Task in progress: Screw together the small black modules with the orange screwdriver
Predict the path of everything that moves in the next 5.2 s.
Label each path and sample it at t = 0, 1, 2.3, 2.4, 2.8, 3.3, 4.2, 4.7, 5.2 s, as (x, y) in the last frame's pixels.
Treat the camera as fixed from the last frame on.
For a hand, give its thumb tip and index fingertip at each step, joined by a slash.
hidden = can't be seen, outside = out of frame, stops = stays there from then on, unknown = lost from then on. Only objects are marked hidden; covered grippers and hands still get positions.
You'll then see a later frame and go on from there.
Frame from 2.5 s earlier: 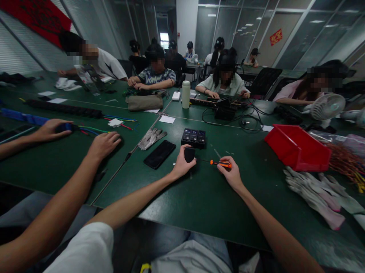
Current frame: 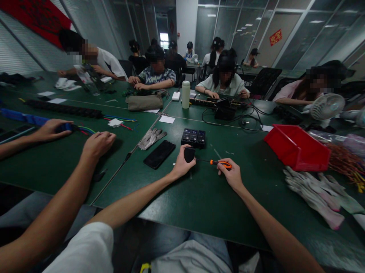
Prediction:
left hand: (195, 159)/(191, 147) (196, 159)/(191, 147) (195, 159)/(191, 147) (195, 159)/(191, 147) (195, 159)/(191, 147) (195, 159)/(191, 147) (196, 159)/(192, 147) (193, 155)/(188, 146) (186, 148)/(189, 146)

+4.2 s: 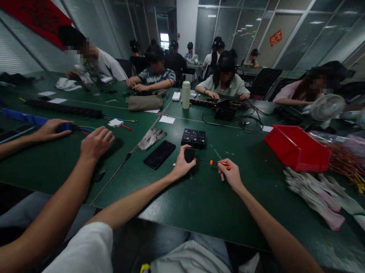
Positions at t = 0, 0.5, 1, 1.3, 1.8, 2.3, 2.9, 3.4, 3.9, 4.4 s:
left hand: (196, 160)/(192, 148) (193, 155)/(188, 146) (186, 148)/(189, 146) (190, 151)/(191, 145) (198, 161)/(193, 144) stops

